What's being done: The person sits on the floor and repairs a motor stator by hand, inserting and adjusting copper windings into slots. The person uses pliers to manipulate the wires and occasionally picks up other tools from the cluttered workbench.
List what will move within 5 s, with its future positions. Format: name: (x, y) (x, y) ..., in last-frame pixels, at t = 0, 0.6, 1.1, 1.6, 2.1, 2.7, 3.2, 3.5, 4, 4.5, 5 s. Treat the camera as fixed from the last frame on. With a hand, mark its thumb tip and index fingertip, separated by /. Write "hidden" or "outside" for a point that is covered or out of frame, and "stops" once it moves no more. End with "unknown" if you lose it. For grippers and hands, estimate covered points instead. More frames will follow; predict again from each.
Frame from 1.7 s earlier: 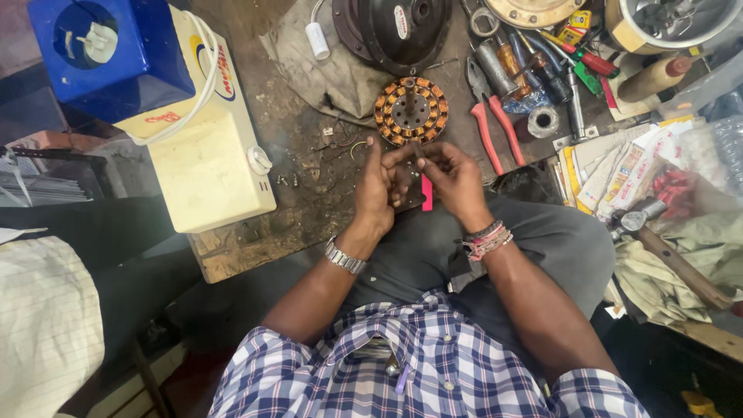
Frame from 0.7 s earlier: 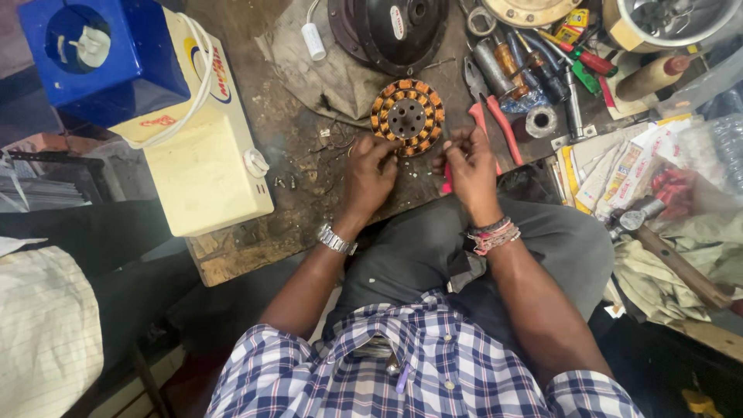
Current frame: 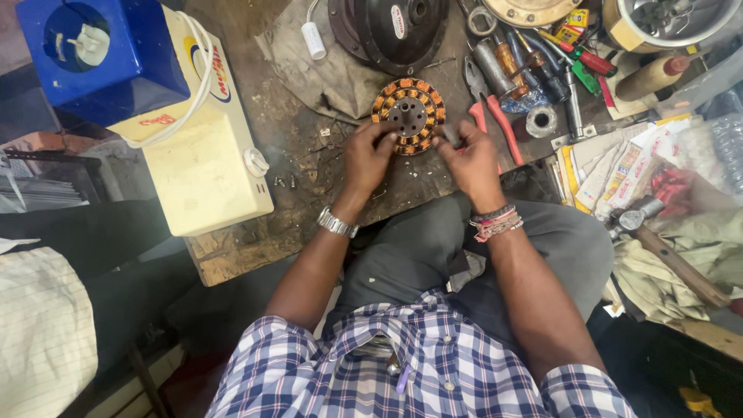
small pink-handled knife: (455, 142) (456, 142) (457, 142) (456, 144) (463, 133) (448, 138) (445, 154) (452, 135) (454, 131) (455, 131) (456, 137)
left hand: (394, 134)/(394, 124) (418, 144)/(421, 132) (412, 148)/(414, 129) (418, 148)/(421, 138) (420, 147)/(421, 139) (423, 145)/(424, 133) (415, 139)/(413, 131) (423, 144)/(423, 132) (417, 141)/(417, 131) (417, 141)/(417, 132) (424, 142)/(424, 129)
right hand: (434, 142)/(441, 133) (438, 135)/(453, 145) (436, 141)/(446, 140) (437, 147)/(448, 148) (443, 131)/(450, 131) (431, 133)/(448, 136) (427, 155)/(436, 147) (427, 135)/(433, 129) (432, 131)/(430, 133) stops

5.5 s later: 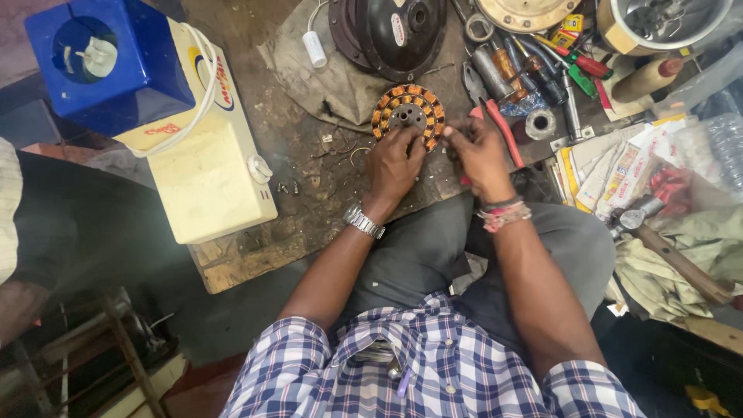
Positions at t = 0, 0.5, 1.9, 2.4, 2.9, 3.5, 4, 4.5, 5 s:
small pink-handled knife: (463, 170) (452, 166) (449, 166) (450, 164) (448, 167) (455, 172) (476, 177) (472, 180) (478, 144)
left hand: (421, 140)/(418, 132) (421, 141)/(419, 134) (422, 145)/(421, 137) (422, 146)/(421, 139) (422, 146)/(420, 140) (422, 147)/(420, 139) (422, 147)/(420, 140) (422, 148)/(421, 142) (407, 133)/(404, 127)
right hand: (449, 130)/(449, 130) (441, 149)/(439, 135) (437, 147)/(432, 140) (437, 147)/(431, 137) (436, 151)/(431, 138) (431, 139)/(436, 149) (449, 125)/(454, 145) (446, 126)/(446, 147) (452, 144)/(476, 146)

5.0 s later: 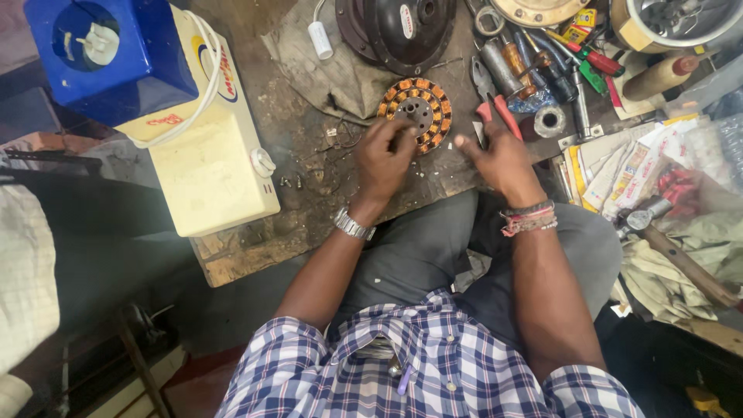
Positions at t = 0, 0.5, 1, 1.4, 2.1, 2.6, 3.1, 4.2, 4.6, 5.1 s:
small pink-handled knife: (483, 142) (445, 150) (482, 151) (460, 156) (454, 181) (437, 167) (444, 161) (430, 182) (444, 160) hidden
left hand: (411, 129)/(408, 123) (420, 189)/(422, 192) (428, 156)/(435, 156) (437, 173)/(437, 172) (431, 205)/(434, 181) (425, 195)/(427, 162) (426, 193)/(426, 159) (419, 190)/(426, 164) (424, 194)/(430, 160) (423, 191)/(427, 172)
right hand: (456, 141)/(480, 143) (432, 154)/(443, 148) (466, 158)/(484, 140) (465, 163)/(462, 152) (455, 178)/(448, 168) (439, 170)/(438, 159) (444, 167)/(444, 153) (433, 174)/(434, 169) (451, 162)/(454, 156) (455, 163)/(456, 155)

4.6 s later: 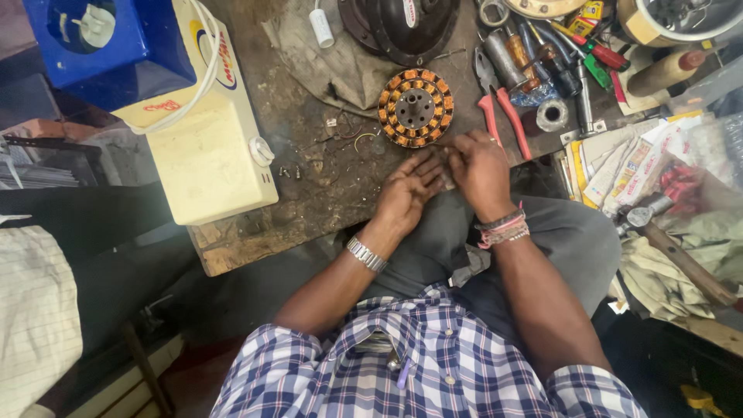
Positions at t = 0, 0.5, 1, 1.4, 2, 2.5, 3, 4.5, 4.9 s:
left hand: (424, 186)/(432, 152) (424, 183)/(428, 164) (395, 162)/(392, 145) (390, 160)/(387, 146) (427, 133)/(420, 123) (370, 129)/(366, 123) (406, 157)/(403, 145) (399, 128)/(378, 89) (399, 130)/(379, 91)
right hand: (453, 153)/(456, 147) (457, 154)/(458, 146) (428, 139)/(429, 117) (435, 130)/(438, 124) (452, 122)/(458, 119) (451, 124)/(460, 124) (449, 148)/(448, 132) (435, 132)/(437, 126) (436, 139)/(440, 122)

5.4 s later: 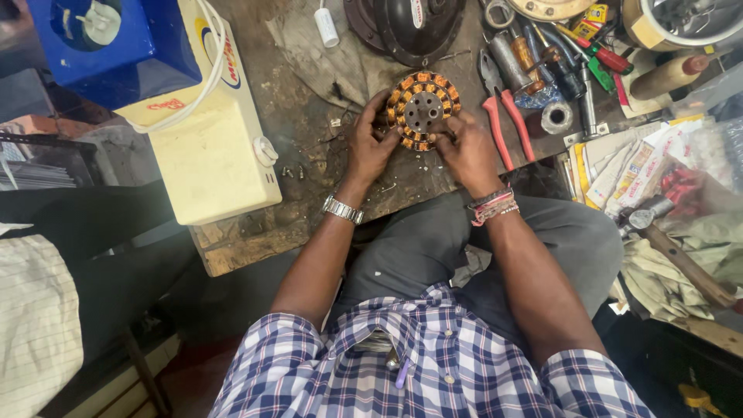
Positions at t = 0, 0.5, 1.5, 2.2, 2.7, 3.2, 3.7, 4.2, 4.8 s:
left hand: (401, 131)/(384, 91) (401, 131)/(385, 92) (401, 130)/(387, 93) (399, 130)/(385, 92) (396, 123)/(386, 82) (371, 115)/(367, 102) (390, 135)/(387, 124) (415, 108)/(419, 74) (427, 100)/(426, 86)
right hand: (434, 138)/(437, 132) (438, 135)/(444, 128) (438, 133)/(446, 126) (450, 132)/(460, 118) (438, 134)/(447, 130) (443, 128)/(450, 127) (446, 124)/(451, 121) (459, 127)/(470, 120) (446, 121)/(449, 110)

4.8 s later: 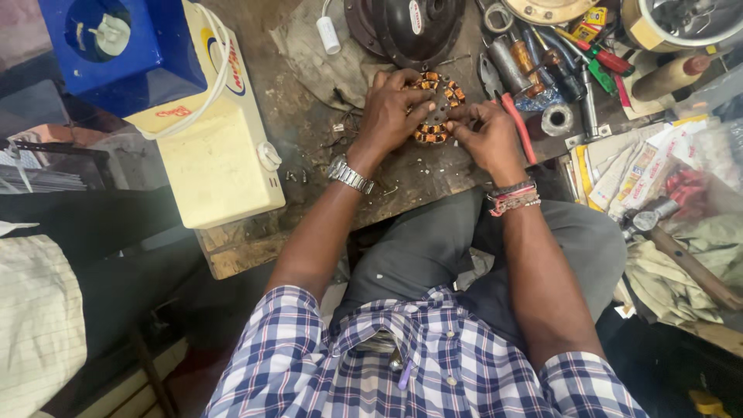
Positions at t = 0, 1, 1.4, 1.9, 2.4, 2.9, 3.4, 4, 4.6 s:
small pink-handled knife: hidden hidden (475, 129) (448, 158) (444, 158) (456, 149) (450, 137) (451, 127) (456, 164)
left hand: (431, 107)/(430, 94) (431, 109)/(430, 95) (419, 158)/(428, 149) (421, 140)/(449, 146) (415, 136)/(446, 130) (435, 157)/(437, 127) (432, 147)/(439, 129) (433, 130)/(435, 114) (440, 166)/(439, 127)
right hand: (450, 128)/(453, 117) (459, 115)/(470, 113) (477, 131)/(477, 120) (449, 144)/(453, 138) (445, 144)/(446, 136) (458, 158)/(459, 142) (455, 147)/(450, 131) (455, 134)/(446, 115) (453, 140)/(458, 135)

